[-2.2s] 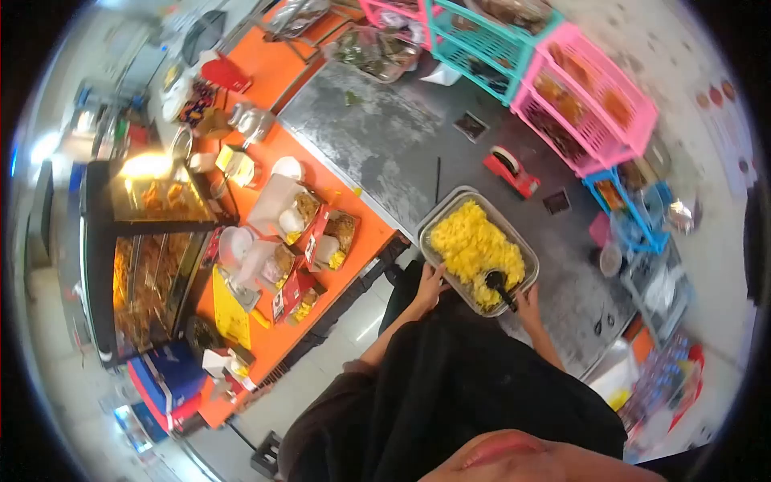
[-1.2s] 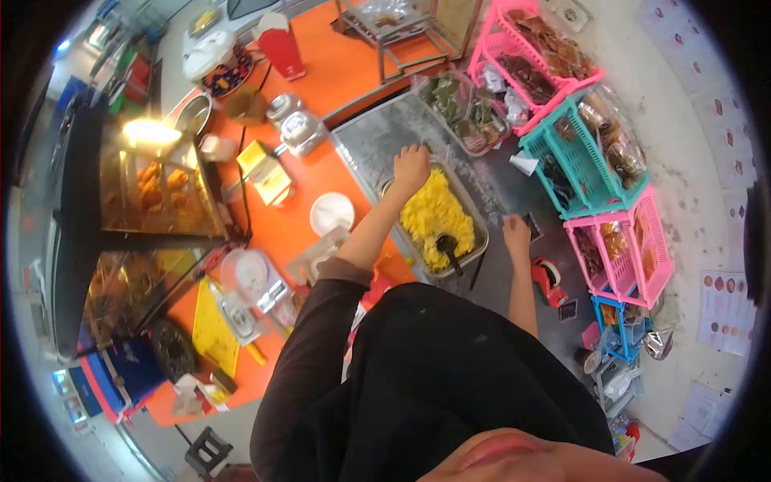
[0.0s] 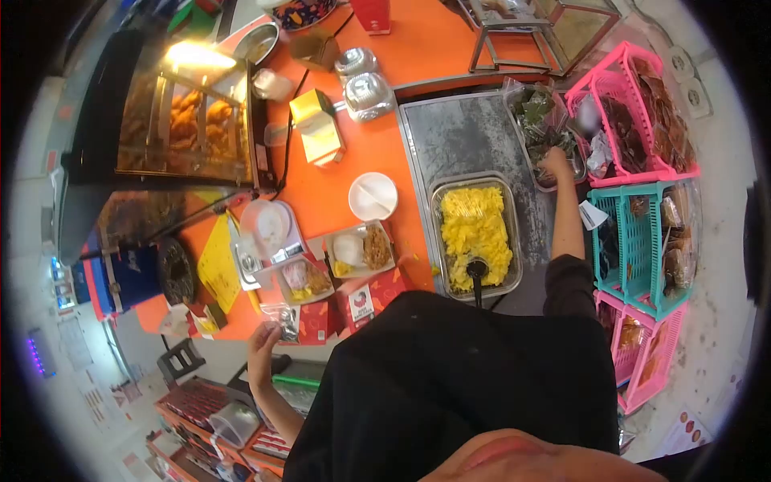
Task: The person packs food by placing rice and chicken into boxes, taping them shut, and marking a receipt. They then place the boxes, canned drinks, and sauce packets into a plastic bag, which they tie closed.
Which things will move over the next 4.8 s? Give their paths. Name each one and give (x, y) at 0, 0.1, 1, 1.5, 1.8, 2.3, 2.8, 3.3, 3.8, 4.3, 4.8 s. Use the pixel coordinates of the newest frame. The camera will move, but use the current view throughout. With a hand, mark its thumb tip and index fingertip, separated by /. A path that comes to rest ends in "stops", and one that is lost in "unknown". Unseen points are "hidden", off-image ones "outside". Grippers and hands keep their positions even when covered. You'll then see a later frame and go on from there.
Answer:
red cardboard meal box: (373, 298) (373, 298) (373, 298) (373, 298) (373, 298) (391, 313) (398, 302) (401, 317) (378, 306) stops
clear packet of green sauce: hidden hidden (387, 340) (296, 338) hidden hidden hidden hidden hidden hidden hidden
clear packet of brown sauce: hidden hidden hidden hidden hidden hidden hidden (568, 300) (362, 323) (305, 311) (292, 316)
left hand: (279, 329)/(280, 323) (280, 328)/(281, 325) (300, 354)/(297, 340) (278, 340)/(277, 321) (300, 350)/(303, 343) (428, 310)/(421, 305) (420, 326)/(419, 322) (437, 348)/(441, 341) (341, 325)/(338, 314) (294, 306)/(294, 297) (284, 323)/(286, 316)
right hand: (540, 164)/(545, 159) (534, 158)/(539, 152) (391, 342)/(392, 338) (308, 346)/(308, 336) (407, 339)/(404, 335) (616, 321)/(620, 316) (636, 197)/(641, 198) (588, 304)/(593, 300) (383, 304)/(391, 307) (313, 297)/(316, 285) (401, 344)/(402, 335)

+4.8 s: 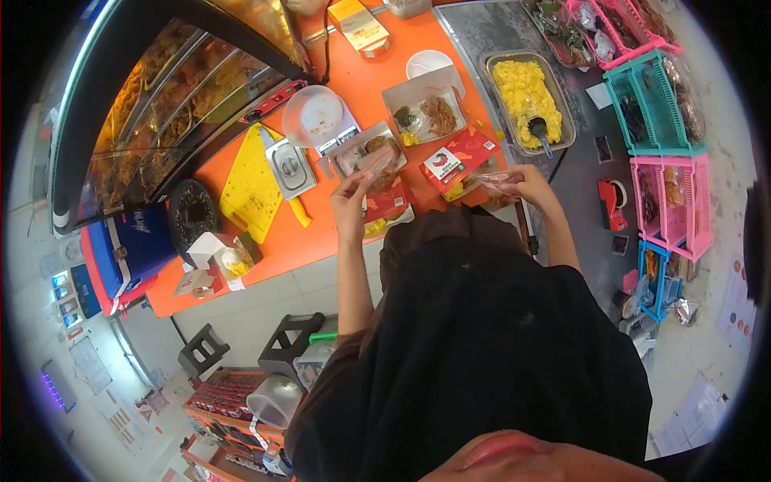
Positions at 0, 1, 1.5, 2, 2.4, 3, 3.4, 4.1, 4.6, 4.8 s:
red cardboard meal box: (385, 207) (385, 207) (385, 207) (381, 212) (378, 212) (380, 210) (385, 213) (398, 217) (531, 231) (579, 211)
clear packet of brown sauce: (378, 169) (357, 257) hidden hidden hidden hidden hidden hidden hidden hidden
clear packet of brown sauce: (495, 184) (472, 177) (472, 177) (472, 177) hidden hidden hidden hidden hidden hidden
left hand: (369, 178)/(369, 173) (349, 254)/(351, 253) (330, 239)/(321, 242) (364, 228)/(347, 209) (371, 238)/(374, 203) (375, 238)/(383, 207) (375, 243)/(386, 218) (405, 245)/(403, 208) (531, 256)/(548, 223) (576, 236)/(595, 204)
right hand: (500, 189)/(496, 182) (358, 160)/(364, 157) (409, 184)/(417, 174) (402, 213)/(408, 180) (398, 234)/(378, 194) (399, 230)/(378, 199) (403, 236)/(382, 206) (625, 221)/(631, 221) (607, 236)/(603, 232) (600, 237)/(595, 237)

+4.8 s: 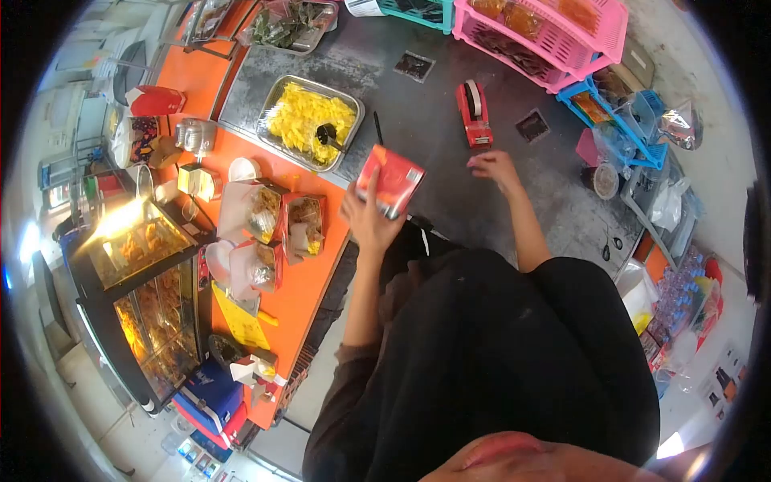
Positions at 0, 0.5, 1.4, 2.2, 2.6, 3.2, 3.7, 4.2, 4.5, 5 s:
red cardboard meal box: (389, 181) (439, 166) (432, 183) (420, 187) stops
red cardboard meal box: (304, 225) (304, 225) (303, 221) (302, 244) (294, 252) (294, 248) (302, 237) (368, 200) (429, 191) (395, 210)
left hand: (403, 208)/(375, 170) (439, 203)/(432, 150) (307, 248)/(307, 246) (287, 260)/(282, 251) (304, 271)/(285, 246) (318, 259)/(297, 237) (311, 259)/(295, 236) (375, 234)/(362, 201) (423, 221)/(426, 185) (266, 278)/(260, 279)
right hand: (473, 157)/(470, 162) (454, 190)/(453, 176) (454, 159)/(452, 164) (307, 229)/(310, 194) (320, 257)/(279, 241) (295, 250)/(293, 230) (312, 250)/(320, 252) (427, 190)/(432, 185) (474, 135)/(469, 136) (500, 150)/(497, 151)

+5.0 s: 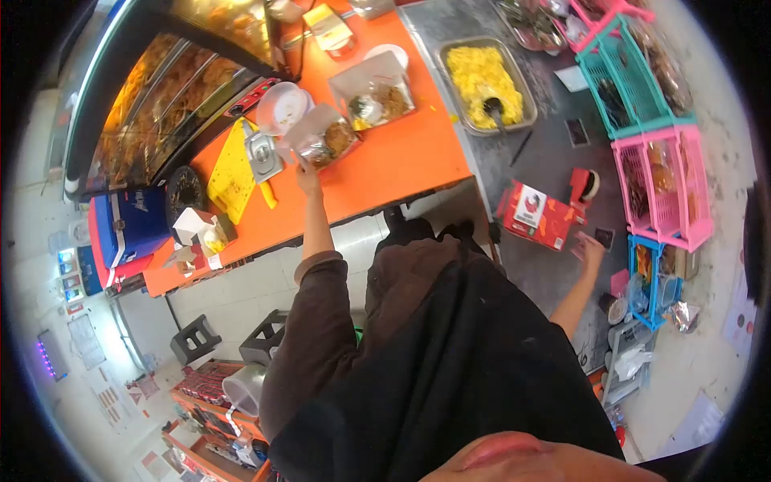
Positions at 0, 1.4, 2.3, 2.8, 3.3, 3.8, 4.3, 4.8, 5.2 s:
red cardboard meal box: (323, 139) (335, 167) (401, 150) (548, 216) (558, 219) stops
red cardboard meal box: (373, 93) (373, 93) (373, 93) (373, 93) (373, 93) (361, 131) (355, 153) stops
left hand: (311, 158)/(301, 154) (319, 191)/(321, 156) (382, 176)/(381, 134) (543, 241)/(575, 212) (352, 129)/(352, 135) (339, 155)/(339, 151) (322, 161)/(329, 143) (344, 178)/(356, 144) (360, 175)/(368, 142)
right hand: (584, 235)/(579, 233) (341, 183)/(314, 149) (394, 174)/(395, 178) (590, 220)/(590, 219) (575, 234)/(572, 229) (457, 118)/(464, 111) (384, 135)/(408, 117) (371, 178)/(359, 134) (369, 146)/(379, 133)

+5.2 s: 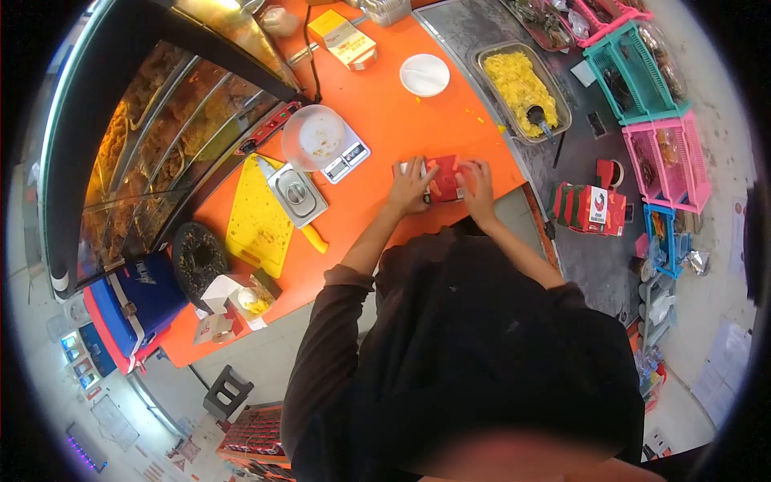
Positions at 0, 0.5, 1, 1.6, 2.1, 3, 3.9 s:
red cardboard meal box: (600, 210) (600, 210) (600, 210) (630, 274) (633, 282) (637, 294) (637, 294)
red cardboard meal box: (434, 180) (556, 172) (645, 228) (637, 253) (650, 303) (649, 314) (649, 314)
white paper receipt: (584, 72) (584, 72) (584, 72) (584, 72) (584, 72) (585, 70) (662, 231)
left hand: (430, 202)/(436, 167) (544, 203)/(564, 163) (630, 240)/(653, 211) (637, 236)/(641, 232) (662, 270)/(653, 289) (579, 69)/(576, 45) (663, 233)/(674, 191)
right hand: (459, 175)/(461, 159) (544, 197)/(546, 187) (622, 251)/(611, 248) (619, 271)/(607, 259) (641, 329)/(634, 320) (615, 203)/(611, 200) (665, 218)/(661, 210)

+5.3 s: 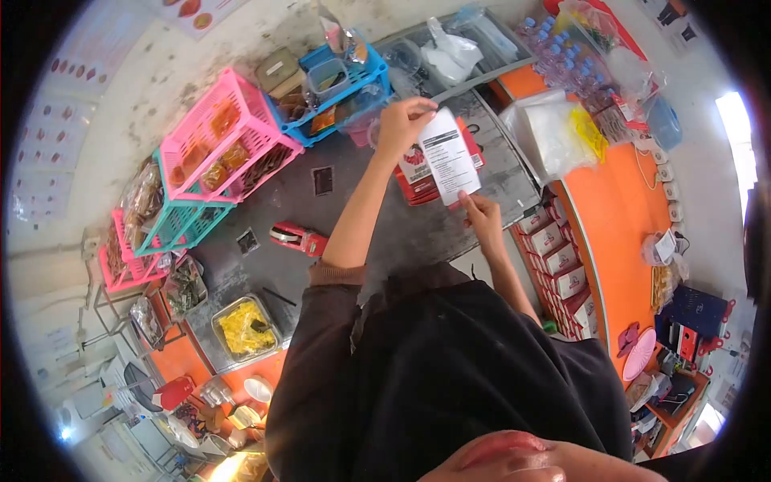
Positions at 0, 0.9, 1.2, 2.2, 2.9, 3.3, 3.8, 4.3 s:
red cardboard meal box: (436, 159) (439, 165) (433, 164) hidden (408, 267) hidden hidden hidden
white paper receipt: hidden hidden hidden (431, 476) (349, 431) (342, 428) stops
black pen: (279, 296) (279, 296) (279, 296) (279, 296) (279, 296) (277, 297) (334, 431) (346, 424)
left hand: (435, 118)/(434, 109) (386, 166)/(397, 156) (368, 171)/(364, 165) (429, 480)/outside (355, 437)/(344, 439) (352, 428)/(340, 437) stops
right hand: (462, 195)/(456, 207) (495, 168)/(485, 166) (485, 170)/(489, 156) (402, 445)/(401, 443) (310, 299)/(301, 288) (277, 304)/(263, 295) (336, 436)/(336, 435) (343, 431)/(345, 430)

